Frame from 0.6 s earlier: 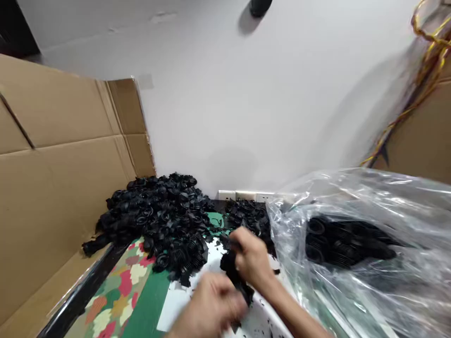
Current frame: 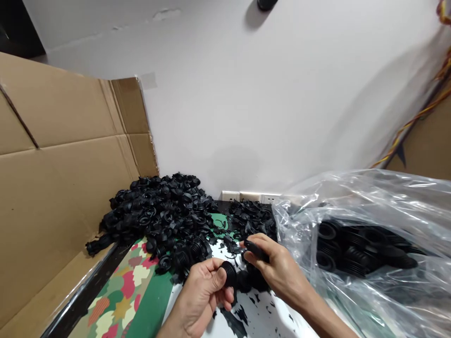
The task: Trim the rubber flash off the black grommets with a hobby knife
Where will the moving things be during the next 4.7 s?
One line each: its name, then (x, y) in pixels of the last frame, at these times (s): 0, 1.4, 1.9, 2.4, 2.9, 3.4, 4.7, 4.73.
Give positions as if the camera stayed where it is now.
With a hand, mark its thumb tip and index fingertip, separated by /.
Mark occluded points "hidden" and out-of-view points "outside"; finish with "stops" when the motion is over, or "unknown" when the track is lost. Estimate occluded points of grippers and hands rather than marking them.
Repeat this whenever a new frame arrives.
black ribbed rubber grommet: (228, 274) (231, 283) (228, 283) (229, 283) (233, 281) (231, 282) (218, 277) (218, 277)
black-handled hobby knife: (255, 250) (243, 305) (282, 247) (257, 280) (262, 280) (261, 275) (267, 268) (267, 267)
left hand: (230, 267)/(232, 272) (235, 264)/(228, 283) (226, 267)/(232, 281) (229, 268)/(233, 263) (243, 297)/(237, 270) (238, 289)/(235, 275) (214, 266)/(218, 270) (215, 266)/(218, 270)
right hand: (247, 251)/(243, 255) (246, 278)/(237, 289) (268, 240)/(276, 259) (237, 276)/(242, 297) (242, 275)/(248, 293) (237, 273)/(248, 294) (256, 265)/(244, 280) (254, 267)/(243, 282)

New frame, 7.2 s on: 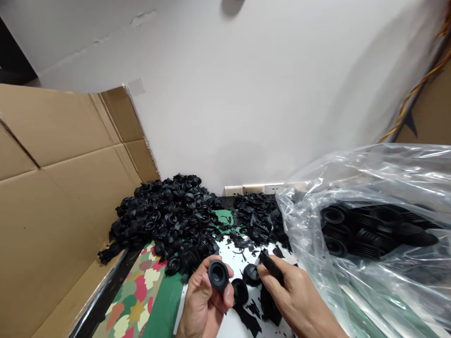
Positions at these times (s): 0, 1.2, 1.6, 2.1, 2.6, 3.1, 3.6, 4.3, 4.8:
black ribbed rubber grommet: (218, 275) (240, 279) (239, 278) (237, 282) (241, 285) (248, 291) stops
black-handled hobby knife: (271, 268) (265, 270) (267, 269) (260, 272) (261, 277) (271, 273) (271, 272) (272, 271) (270, 279)
left hand: (210, 275)/(219, 260) (232, 269)/(236, 275) (238, 272)/(232, 266) (236, 276)/(232, 274) (241, 290)/(242, 281) (243, 288)/(247, 279) (242, 286)/(253, 280) (241, 285)/(252, 281) (242, 281)/(247, 281)
right hand: (259, 265)/(267, 281) (249, 269)/(255, 281) (249, 270)/(253, 275) (242, 275)/(240, 285) (245, 273)/(254, 294) (250, 275)/(262, 298) (249, 276)/(264, 300) (251, 275)/(267, 299) (246, 274)/(258, 303)

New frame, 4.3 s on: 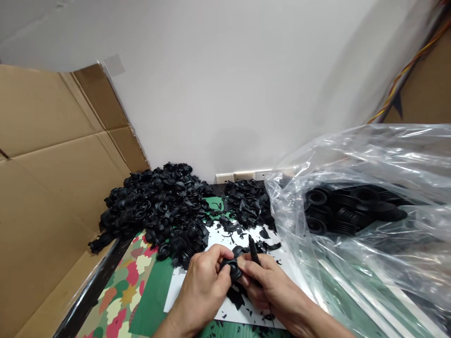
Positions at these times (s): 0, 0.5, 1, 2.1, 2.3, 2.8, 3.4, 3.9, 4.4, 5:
black-handled hobby knife: (254, 253) (252, 259) (256, 255) (256, 255) (259, 252) (259, 254) (250, 267) (250, 263) (243, 268) (244, 269)
left hand: (225, 267)/(236, 262) (226, 263)/(231, 262) (228, 269)/(234, 258) (231, 266)/(235, 257) (235, 257)/(231, 255) (232, 255)/(228, 263) (227, 251)/(224, 260) (228, 252)/(222, 251) (230, 261)/(223, 256) (223, 254)/(214, 255)
right hand: (234, 257)/(248, 277) (229, 256)/(240, 281) (232, 254)/(241, 273) (234, 253)/(241, 271) (237, 252)/(242, 269) (235, 254)/(244, 261) (235, 259)/(240, 280) (236, 260)/(241, 276) (238, 270)/(240, 277) (238, 268)/(237, 279)

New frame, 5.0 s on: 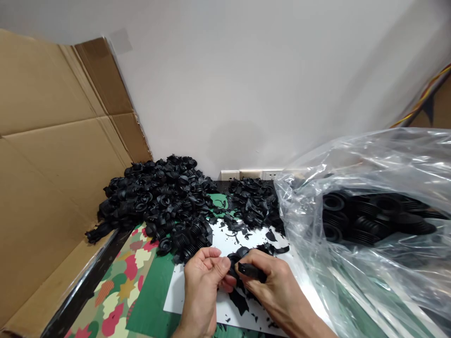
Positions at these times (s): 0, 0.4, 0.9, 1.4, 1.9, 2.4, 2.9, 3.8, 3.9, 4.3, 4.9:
black ribbed rubber grommet: (233, 265) (231, 267) (234, 264) (235, 263) (234, 262) (231, 261) (230, 262) (224, 260) (225, 260) (227, 265) (231, 264)
black-handled hobby knife: (252, 271) (242, 271) (256, 258) (253, 252) (260, 248) (248, 263) (236, 273) (264, 260) (263, 263) (262, 264) (250, 269)
left hand: (230, 254)/(218, 253) (235, 265)/(223, 259) (230, 253)/(221, 256) (232, 253)/(223, 257) (230, 249)/(222, 254) (229, 252)/(219, 255) (231, 264)/(220, 259) (218, 250)/(211, 253) (219, 250)/(211, 253) (229, 255)/(222, 253) (237, 267)/(238, 264)
right hand: (244, 270)/(243, 281) (243, 273)/(239, 280) (241, 258)/(247, 271) (236, 259)/(247, 265) (238, 259)/(247, 260) (243, 263)/(238, 271) (237, 268)/(235, 272) (242, 255)/(247, 266) (239, 258)/(238, 259) (236, 258)/(234, 274) (243, 263)/(238, 273)

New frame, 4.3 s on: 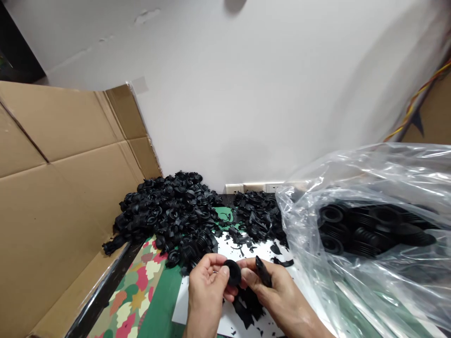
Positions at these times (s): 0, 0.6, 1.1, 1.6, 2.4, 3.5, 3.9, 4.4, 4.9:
black ribbed rubber grommet: (232, 273) (236, 274) (235, 276) (234, 303) (183, 299) (235, 269) (229, 272) stops
black-handled hobby knife: (263, 272) (254, 280) (251, 288) (256, 303) (271, 281) (265, 267) (276, 258) (296, 266) (286, 261)
left hand: (233, 264)/(228, 263) (242, 278)/(243, 273) (245, 276)/(243, 277) (243, 313)/(237, 284) (178, 303)/(196, 293) (237, 274)/(236, 264) (229, 269)/(230, 264) (227, 272)/(229, 266) (227, 271)/(230, 269)
right hand: (239, 265)/(239, 282) (248, 273)/(244, 283) (245, 276)/(241, 283) (238, 289)/(231, 286) (249, 271)/(246, 274) (244, 259)/(254, 284) (249, 260)/(260, 271) (284, 250)/(262, 270) (256, 253)/(257, 261)

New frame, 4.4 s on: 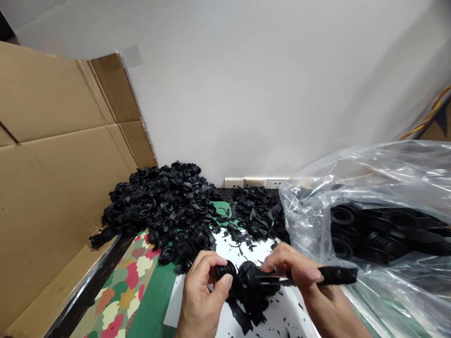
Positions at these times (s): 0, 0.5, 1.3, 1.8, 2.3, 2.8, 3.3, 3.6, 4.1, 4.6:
black ribbed rubber grommet: (226, 274) (225, 276) (224, 278) (224, 279) (225, 283) (227, 282) (231, 281) (231, 281) (229, 281) (225, 282)
black-handled hobby knife: (310, 277) (298, 270) (282, 270) (289, 291) (303, 251) (270, 262) (268, 267) (268, 267) (265, 268) (262, 269)
left hand: (226, 275)/(228, 268) (225, 274)/(229, 272) (225, 276)/(232, 277) (228, 278)/(231, 277) (225, 285)/(229, 280) (228, 282)/(230, 273) (236, 283)/(232, 269) (235, 282)/(230, 267) (232, 280)/(228, 270) (231, 280)/(227, 273)
right hand: (298, 258)/(266, 276) (263, 260)/(261, 267) (253, 272)/(247, 269) (246, 286)/(244, 293) (267, 245)/(264, 246) (246, 262)/(255, 287) (241, 275)/(246, 297) (239, 276)/(246, 297) (237, 278)/(245, 298) (236, 278)/(245, 297)

